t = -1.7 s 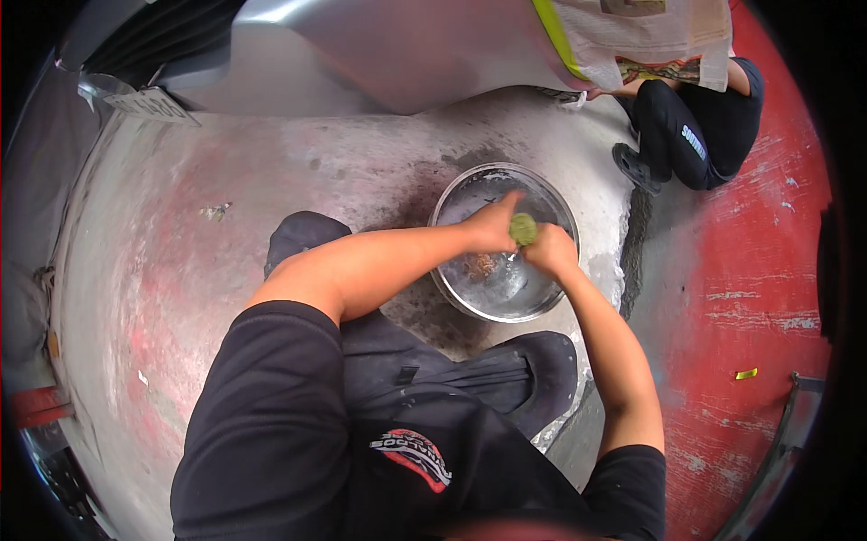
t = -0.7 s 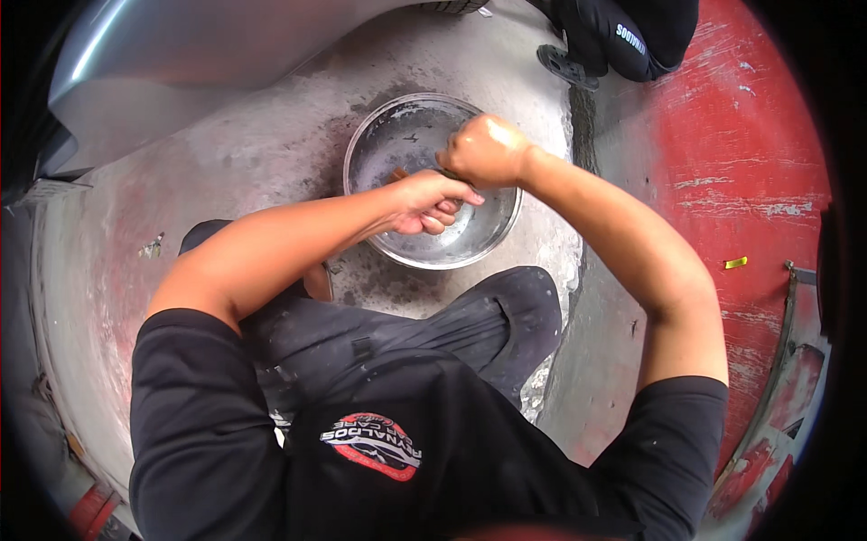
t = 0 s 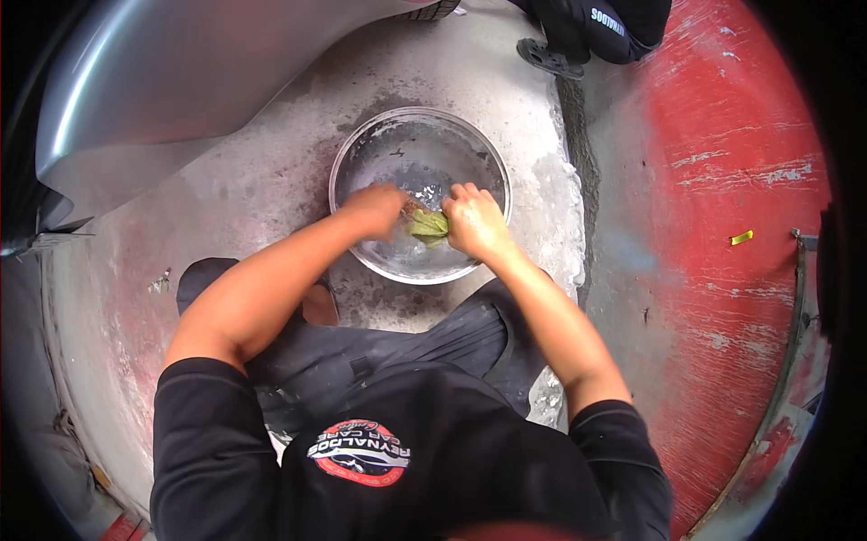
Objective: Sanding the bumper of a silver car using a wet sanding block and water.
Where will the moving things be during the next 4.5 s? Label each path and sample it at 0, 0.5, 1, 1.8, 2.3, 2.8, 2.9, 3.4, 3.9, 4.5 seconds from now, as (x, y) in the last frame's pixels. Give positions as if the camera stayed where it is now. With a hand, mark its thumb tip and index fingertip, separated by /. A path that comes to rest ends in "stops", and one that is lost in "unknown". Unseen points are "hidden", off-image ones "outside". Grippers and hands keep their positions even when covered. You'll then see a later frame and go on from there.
green microfiber cloth: (428, 225) (441, 213) (437, 210) (415, 211) (414, 222) (428, 229) (435, 225) (457, 219) (432, 194) (522, 265)
left hand: (405, 228)/(396, 208) (438, 226)/(437, 210) (434, 184)/(446, 177) (419, 183)/(429, 185) (417, 171)/(429, 178) (454, 174)/(469, 184) (456, 166)/(467, 172) (393, 206)/(384, 181) (415, 179)/(425, 175) (478, 252)/(490, 255)
right hand: (453, 224)/(452, 221) (438, 231)/(450, 202) (421, 232)/(428, 205) (420, 232)/(422, 195) (437, 219)/(434, 210) (451, 230)/(436, 172) (464, 252)/(430, 190) (503, 289)/(520, 255) (414, 293)/(409, 274) (291, 431)/(274, 420)

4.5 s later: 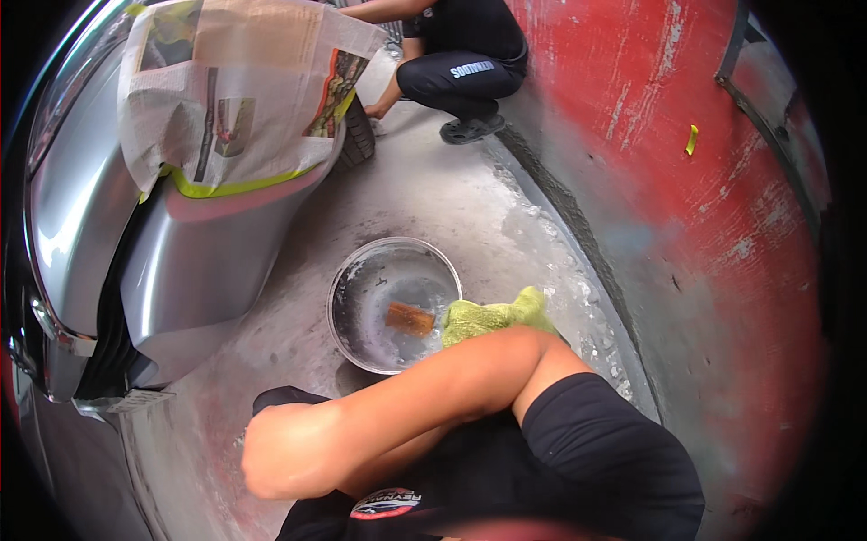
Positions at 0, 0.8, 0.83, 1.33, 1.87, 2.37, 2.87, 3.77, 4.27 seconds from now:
green microfiber cloth: (496, 319) (413, 358) (415, 356) (410, 348) (404, 342) (437, 394) (402, 358) (374, 370) (561, 312)
left hand: (454, 328)/(465, 325) (436, 352)/(441, 319) (432, 345)/(442, 318) (459, 352)/(445, 306) (438, 338)/(439, 305) (484, 400)/(496, 391) (377, 329)/(410, 305) (413, 295)/(524, 302) (371, 353)/(388, 312)
right hand: (310, 473)/(298, 467) (526, 288)/(431, 263) (526, 286)/(426, 261) (424, 400)/(384, 314) (544, 367)/(476, 257) (542, 333)/(422, 346) (515, 302)/(416, 316) (420, 341)/(398, 317) (508, 315)/(493, 284)

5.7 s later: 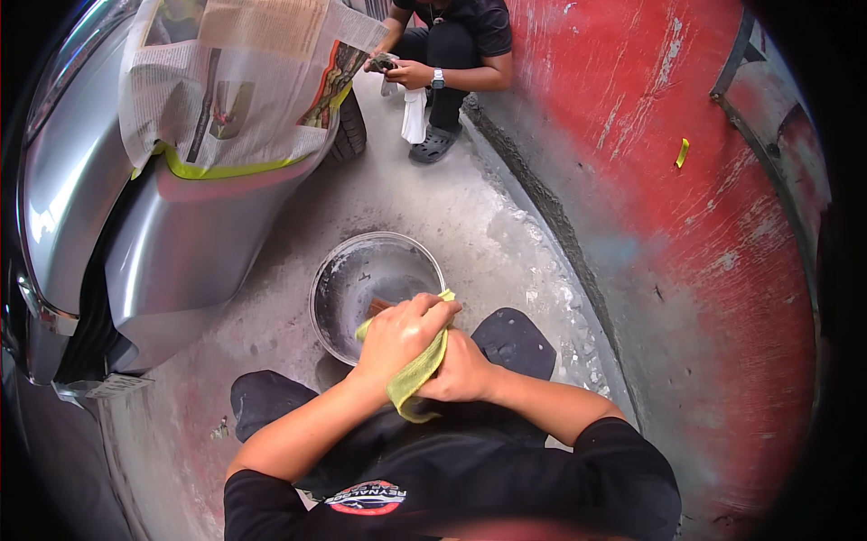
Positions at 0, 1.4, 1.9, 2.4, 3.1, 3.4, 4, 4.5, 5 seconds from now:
green microfiber cloth: (419, 371) (426, 356) (425, 355) (407, 341) (425, 332) (431, 325) (381, 333) (470, 309) (405, 339)
left hand: (441, 334)/(452, 309) (438, 324)/(449, 296) (429, 387)/(454, 329) (400, 380)/(438, 303) (412, 376)/(441, 313) (389, 378)/(416, 292) (387, 327)/(383, 258) (396, 420)/(414, 328) (371, 343)/(375, 329)
right hand: (404, 382)/(405, 356) (406, 343)/(395, 332) (408, 384)/(396, 375) (392, 359)/(374, 338) (398, 365)/(379, 347) (405, 349)/(388, 330) (354, 321)/(344, 312) (455, 349)/(453, 278) (419, 399)/(391, 356)

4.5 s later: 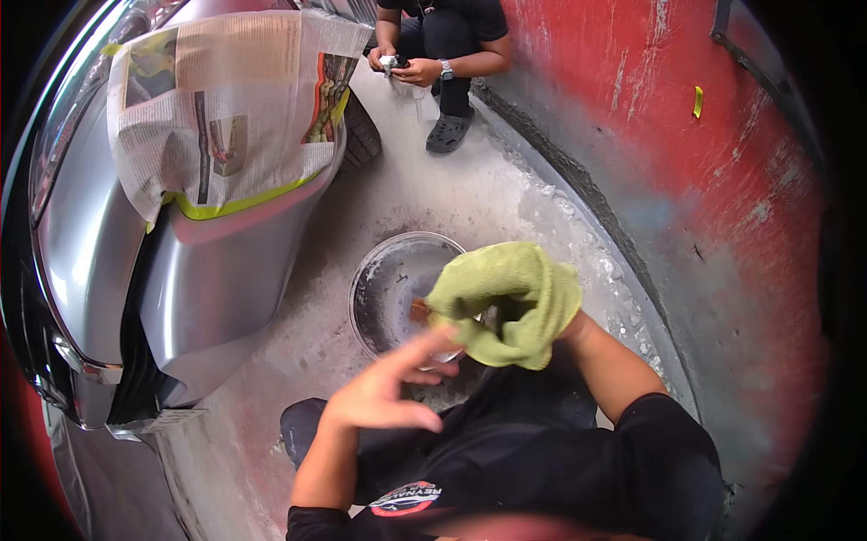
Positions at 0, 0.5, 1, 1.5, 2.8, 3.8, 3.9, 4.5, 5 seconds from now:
green microfiber cloth: (507, 303) (446, 341) (425, 328) (414, 305) (413, 315) (423, 291) (419, 282) (468, 306) (381, 231)
left hand: (442, 426)/(451, 331) (412, 348)/(415, 334) (339, 313)/(352, 304) (363, 298)/(368, 287) (339, 303)/(324, 298) (372, 327)/(362, 311) (366, 315)/(357, 302) (463, 355)/(457, 346) (426, 340)/(414, 348)
right hand: (496, 345)/(485, 273) (466, 399)/(434, 359) (491, 297)/(459, 303) (477, 289)/(467, 272) (476, 240)/(483, 232) (474, 258)/(472, 241) (489, 227)/(487, 213) (434, 316)/(432, 297) (374, 218)/(363, 208)

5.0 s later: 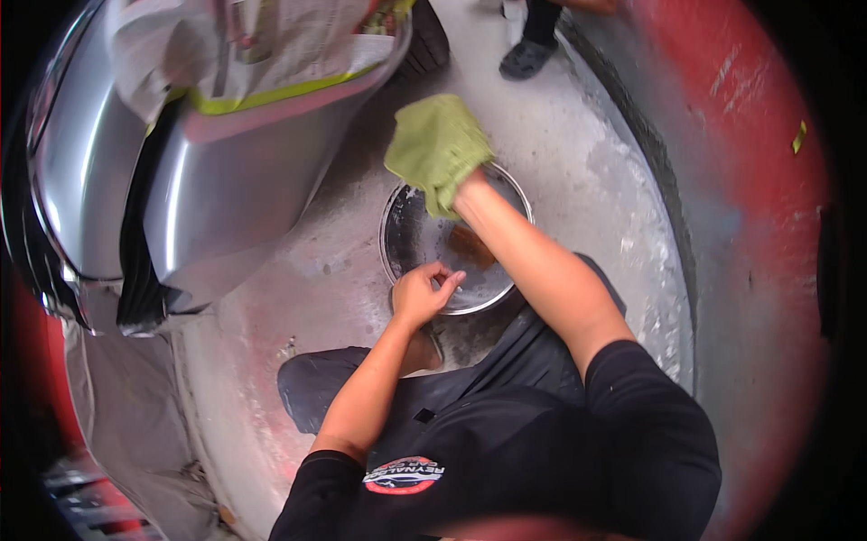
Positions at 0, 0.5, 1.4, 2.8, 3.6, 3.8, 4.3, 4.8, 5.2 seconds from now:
green microfiber cloth: (436, 146) (403, 94) (384, 118) (285, 137) (264, 150) (230, 118) (258, 154) (306, 124) (247, 127)
right hand: (431, 130)/(420, 117) (410, 58)/(397, 58) (395, 74)/(382, 77) (291, 131)/(283, 111) (263, 129)/(257, 109) (231, 128)/(229, 117) (252, 139)/(249, 116) (308, 121)/(307, 101) (231, 154)/(214, 132)

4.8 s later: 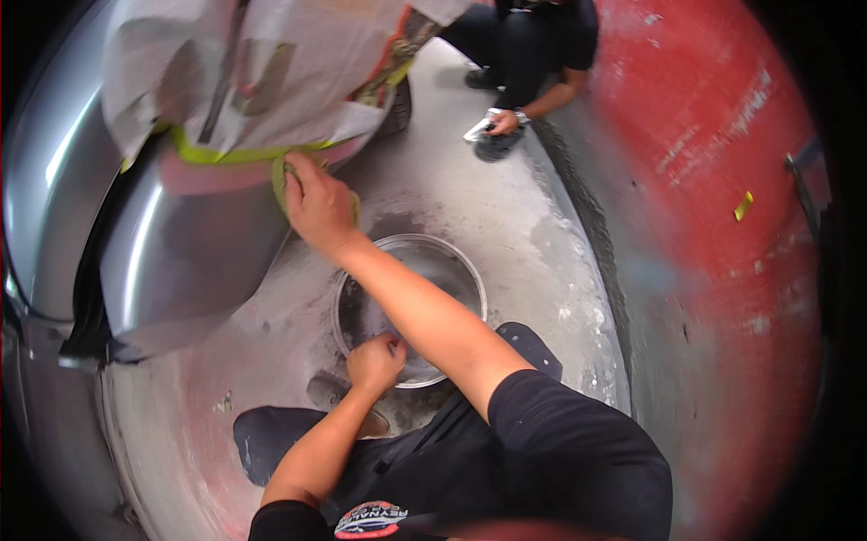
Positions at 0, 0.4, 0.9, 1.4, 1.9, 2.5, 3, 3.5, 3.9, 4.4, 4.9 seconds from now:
green microfiber cloth: (284, 183) (228, 177) (174, 276) (342, 164) (381, 163) (321, 214) (306, 251) (231, 271) (272, 200) (322, 176) (356, 152)
right hand: (287, 179)/(290, 158) (206, 203)/(193, 175) (158, 327)/(133, 303) (314, 173)/(350, 153) (415, 99)/(404, 86) (361, 153)/(340, 143) (336, 183)/(319, 175) (191, 303)/(212, 254) (237, 230)/(250, 183) (291, 186)/(300, 157) (330, 168)/(355, 141)

